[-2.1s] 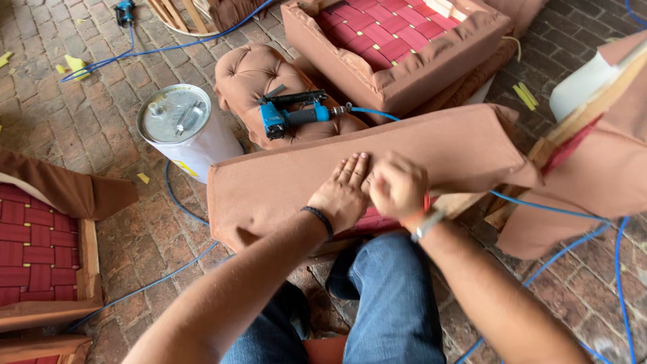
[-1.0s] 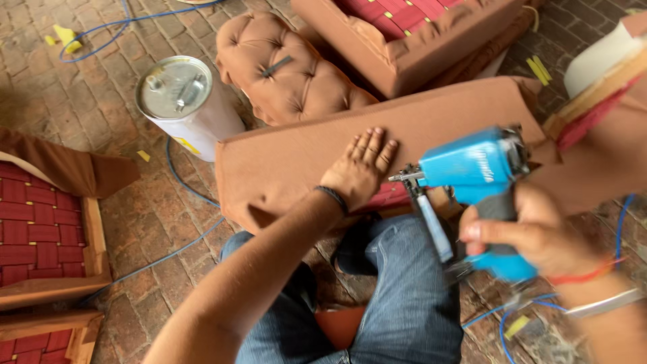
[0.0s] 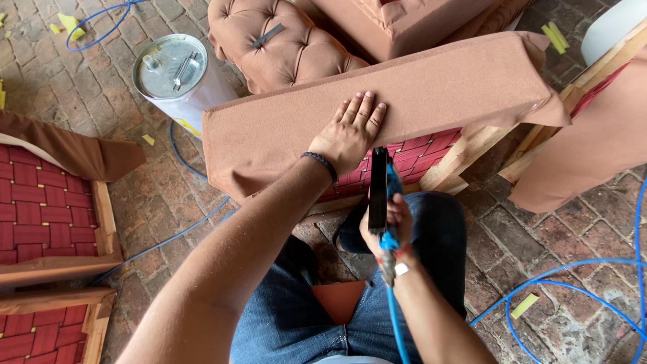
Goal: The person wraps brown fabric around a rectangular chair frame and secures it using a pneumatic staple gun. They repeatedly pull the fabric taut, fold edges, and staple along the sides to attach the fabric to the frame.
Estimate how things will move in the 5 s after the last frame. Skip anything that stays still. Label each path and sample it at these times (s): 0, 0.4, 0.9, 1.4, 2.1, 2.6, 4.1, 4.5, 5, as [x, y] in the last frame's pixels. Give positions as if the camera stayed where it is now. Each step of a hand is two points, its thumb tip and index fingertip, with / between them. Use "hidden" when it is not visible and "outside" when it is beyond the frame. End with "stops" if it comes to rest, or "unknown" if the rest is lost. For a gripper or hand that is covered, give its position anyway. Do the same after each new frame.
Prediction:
blue pneumatic staple gun with air hose: [383, 197] [416, 96] [379, 66] [381, 76] [381, 76] [381, 76] [324, 228] [316, 205] [319, 207]
left hand: [367, 136]/[381, 101] [369, 143]/[378, 103] [258, 176]/[259, 149] [274, 149]/[269, 145] [288, 179]/[287, 171] [302, 121]/[308, 93] [278, 156]/[307, 117] [276, 150]/[306, 114] [277, 156]/[306, 118]
right hand: [402, 195]/[392, 198] [422, 132]/[427, 96] [351, 124]/[349, 93] [294, 164]/[290, 144] [301, 172]/[296, 170] [301, 179]/[303, 185] [345, 220]/[339, 215] [337, 191]/[339, 201] [339, 198]/[336, 201]

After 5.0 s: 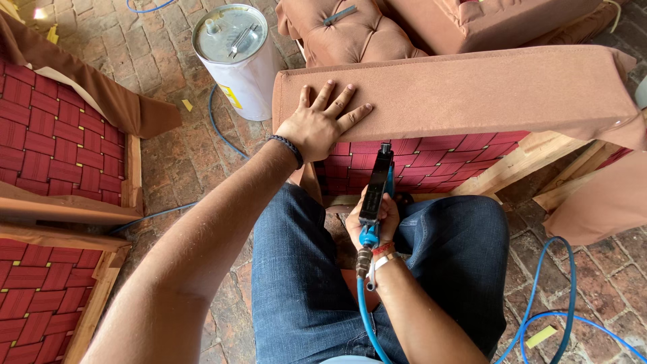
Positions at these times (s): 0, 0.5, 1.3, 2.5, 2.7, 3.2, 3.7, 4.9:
blue pneumatic staple gun with air hose: [377, 194] [373, 193] [294, 195] [300, 197] [292, 202] [321, 200] [326, 198] [576, 50]
brown upholstery fabric: [450, 96] [451, 95] [427, 97] [430, 97] [428, 98] [427, 99] [433, 99] [422, 118]
left hand: [333, 138]/[372, 104] [334, 138]/[373, 103] [309, 143]/[316, 115] [302, 139]/[314, 119] [302, 138]/[313, 120] [300, 137]/[312, 119] [298, 138]/[309, 121] [426, 175]/[448, 153]
right hand: [387, 191]/[383, 195] [393, 191]/[379, 188] [323, 204]/[328, 178] [325, 198]/[335, 177] [321, 206]/[326, 181] [349, 205]/[338, 181] [357, 197]/[337, 183] [487, 120]/[456, 78]

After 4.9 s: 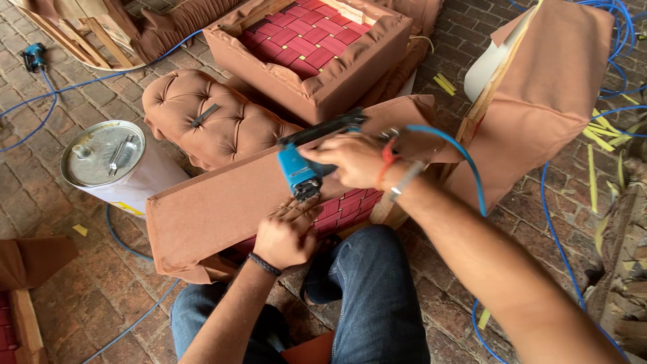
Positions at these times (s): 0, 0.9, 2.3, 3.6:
blue pneumatic staple gun with air hose: [311, 157] [286, 157] stops
brown upholstery fabric: [288, 187] [302, 187] [309, 180] [303, 187]
left hand: [309, 232]/[320, 207] [310, 230]/[320, 225] [393, 116]/[392, 99] [384, 172]/[392, 138]
right hand: [338, 172]/[300, 150] [413, 166]/[399, 152] [394, 161]/[384, 151] [407, 158]/[387, 137]

